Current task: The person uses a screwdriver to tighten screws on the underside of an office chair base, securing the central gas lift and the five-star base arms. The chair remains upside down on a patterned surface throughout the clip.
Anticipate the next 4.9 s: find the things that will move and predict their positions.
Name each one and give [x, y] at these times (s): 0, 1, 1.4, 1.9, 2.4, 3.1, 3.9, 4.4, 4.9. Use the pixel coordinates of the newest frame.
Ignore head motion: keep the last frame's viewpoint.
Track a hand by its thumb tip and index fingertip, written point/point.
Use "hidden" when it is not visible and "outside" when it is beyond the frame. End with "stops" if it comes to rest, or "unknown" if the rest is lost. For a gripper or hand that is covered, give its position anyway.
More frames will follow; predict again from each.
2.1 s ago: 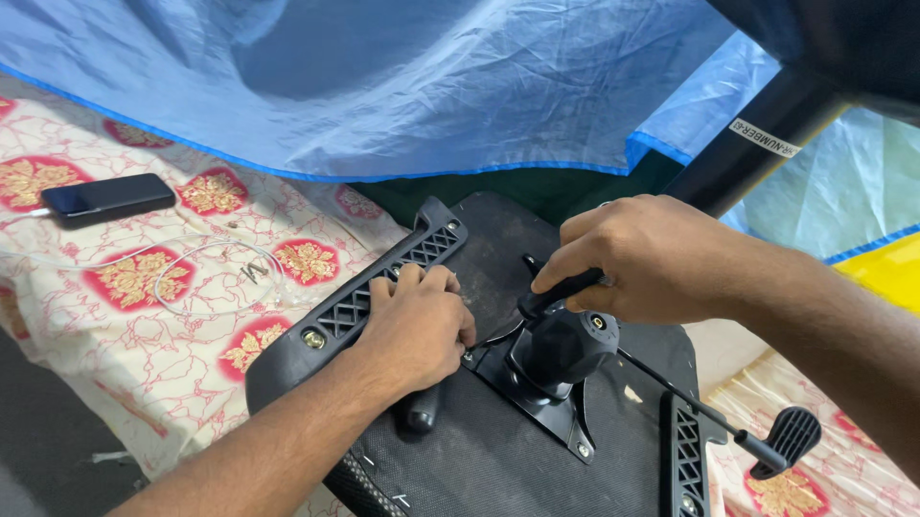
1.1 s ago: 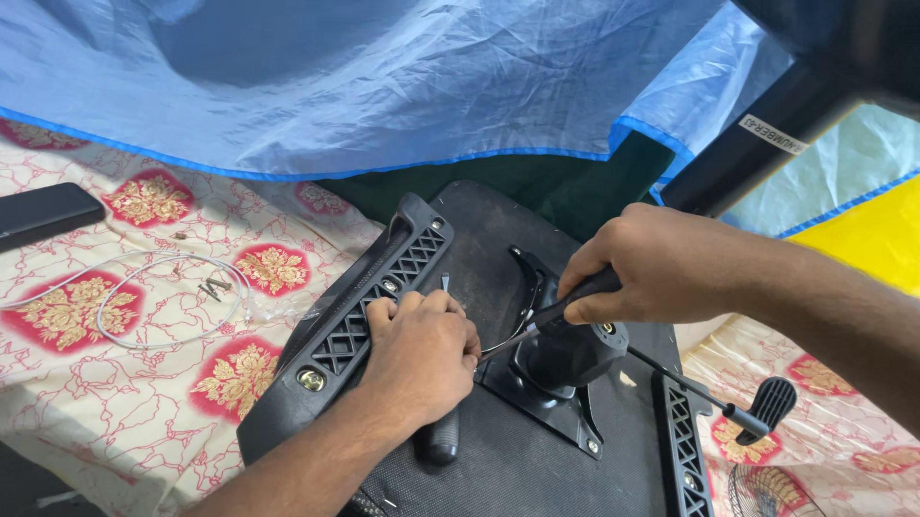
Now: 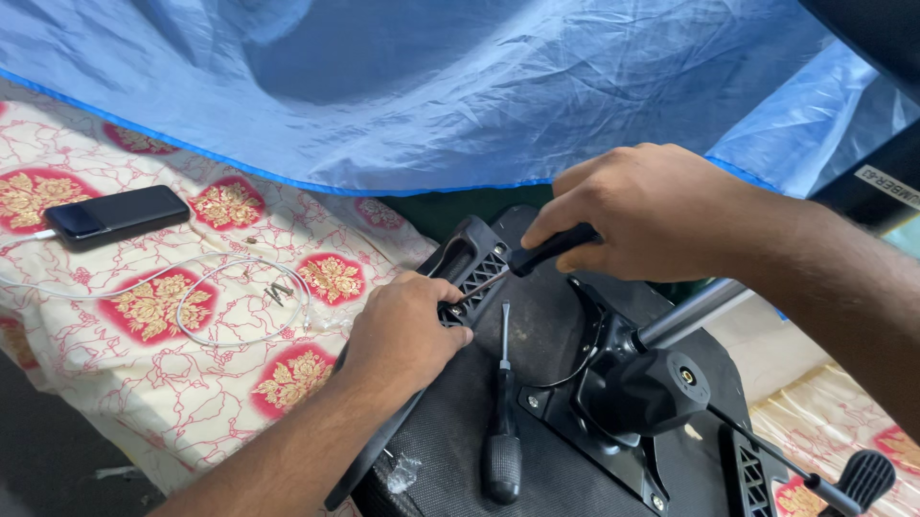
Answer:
black-handled screwdriver with metal collar: [532, 258] [520, 261] [577, 329] [487, 352] [458, 365] [470, 361] [476, 327] [542, 357] [578, 213]
left hand: [468, 338]/[455, 302] [456, 341]/[428, 292] [374, 373]/[383, 358] [382, 419]/[369, 378] [418, 443]/[371, 357] [428, 429]/[380, 354] [426, 428]/[373, 360] [445, 415]/[394, 352] [447, 395]/[387, 346]
right hand: [558, 276]/[528, 240] [533, 248]/[554, 244] [592, 362]/[577, 304] [520, 381]/[490, 331] [488, 358]/[466, 341] [565, 192]/[528, 281] [579, 141]/[549, 228] [601, 299]/[596, 301] [591, 161]/[603, 169]

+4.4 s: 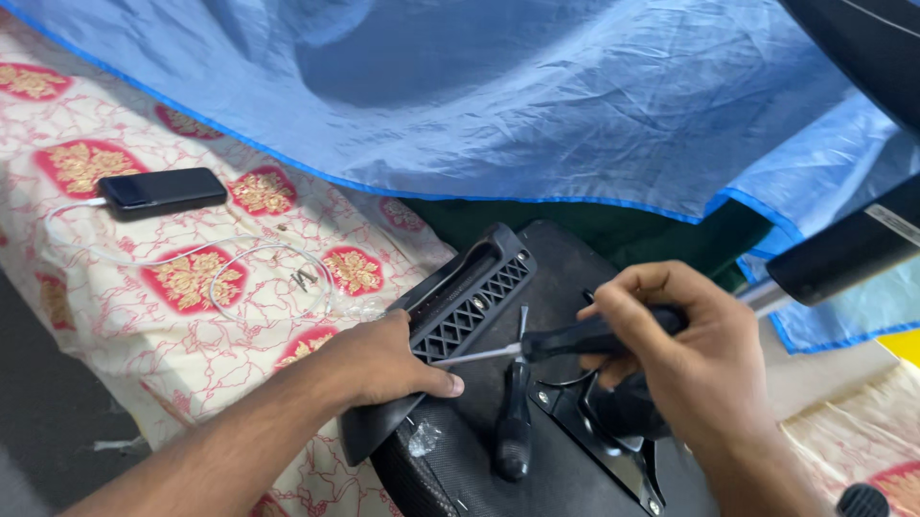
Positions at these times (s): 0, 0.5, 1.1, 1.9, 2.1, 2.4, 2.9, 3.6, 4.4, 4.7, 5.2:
black-handled screwdriver with metal collar: [553, 343] [597, 219] [593, 191] [581, 197] [590, 206] [593, 218] [675, 495] outside outside [414, 377] [293, 232]
screwdriver with bulbous black grip: [515, 409] [515, 409] [515, 409] [515, 409] [515, 409] [515, 409] [515, 409] outside outside outside [258, 233]
left hand: [457, 393]/[412, 334] [459, 376]/[405, 328] [459, 377]/[405, 333] [461, 374]/[405, 333] [459, 378]/[403, 334] [457, 373]/[401, 332] [495, 375]/[459, 313] outside outside [432, 419]/[395, 465] [272, 230]/[282, 251]
right hand: [613, 293]/[608, 296] [613, 171]/[624, 180] [596, 146]/[605, 153] [602, 207]/[592, 188] [606, 221]/[601, 202] [604, 234]/[606, 213] outside outside outside [647, 492]/outside [286, 234]/[273, 234]

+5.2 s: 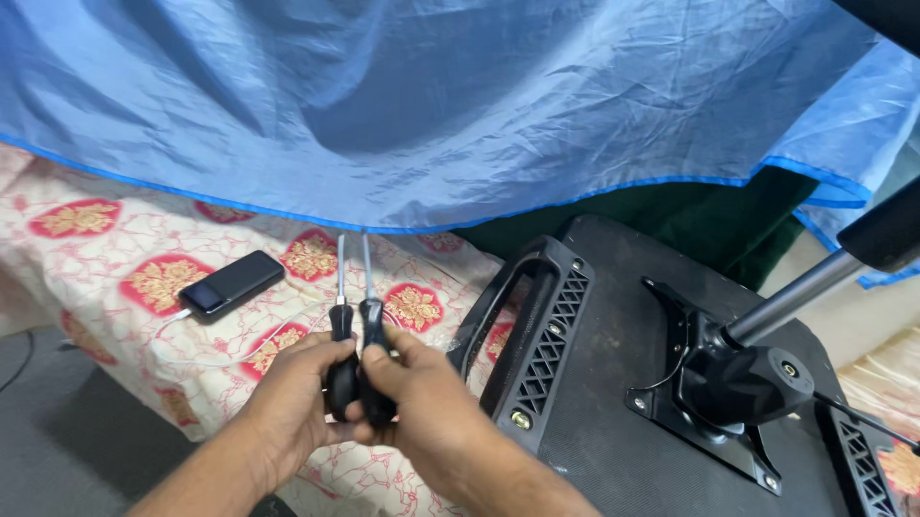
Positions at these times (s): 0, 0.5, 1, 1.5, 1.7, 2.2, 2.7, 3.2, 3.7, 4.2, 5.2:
black-handled screwdriver with metal collar: [374, 337] [358, 377] [395, 379] stops
left hand: [354, 339]/[364, 352] [366, 350]/[327, 337] [520, 359]/[505, 316] [623, 464]/[605, 385] [628, 505]/[590, 421] [555, 430]/[490, 357] [554, 416]/[494, 359] [795, 408]/[753, 332] [783, 381]/[762, 314] [763, 377]/[737, 312] [774, 441]/[739, 336]
right hand: [377, 347]/[360, 347] [352, 378]/[385, 369] [553, 345]/[548, 318] outside/[751, 458] outside outside outside outside outside/[916, 378] [910, 354]/[886, 360] outside/[811, 478]

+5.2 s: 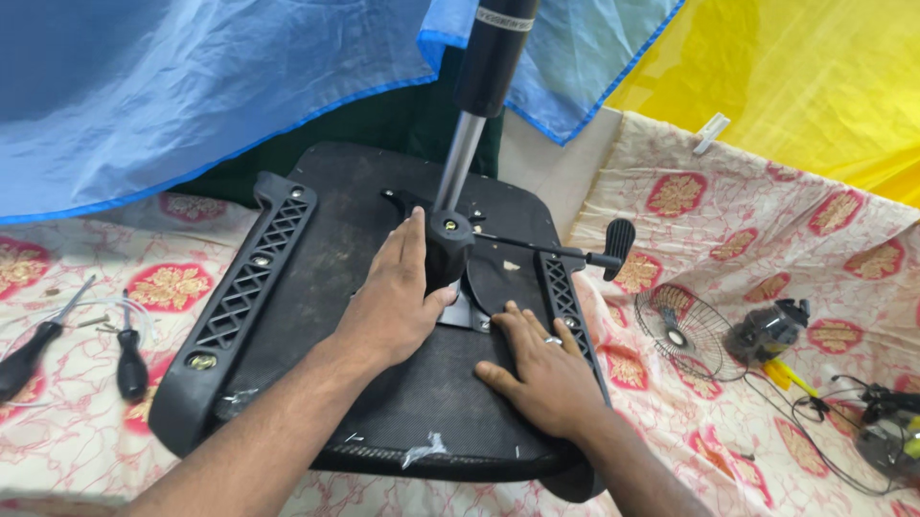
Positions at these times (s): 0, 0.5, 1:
left hand: [447, 292]/[408, 213] [361, 327]/[331, 265] [285, 288]/[265, 240]
right hand: [477, 368]/[500, 317] [500, 332]/[515, 288] [564, 317]/[546, 286]

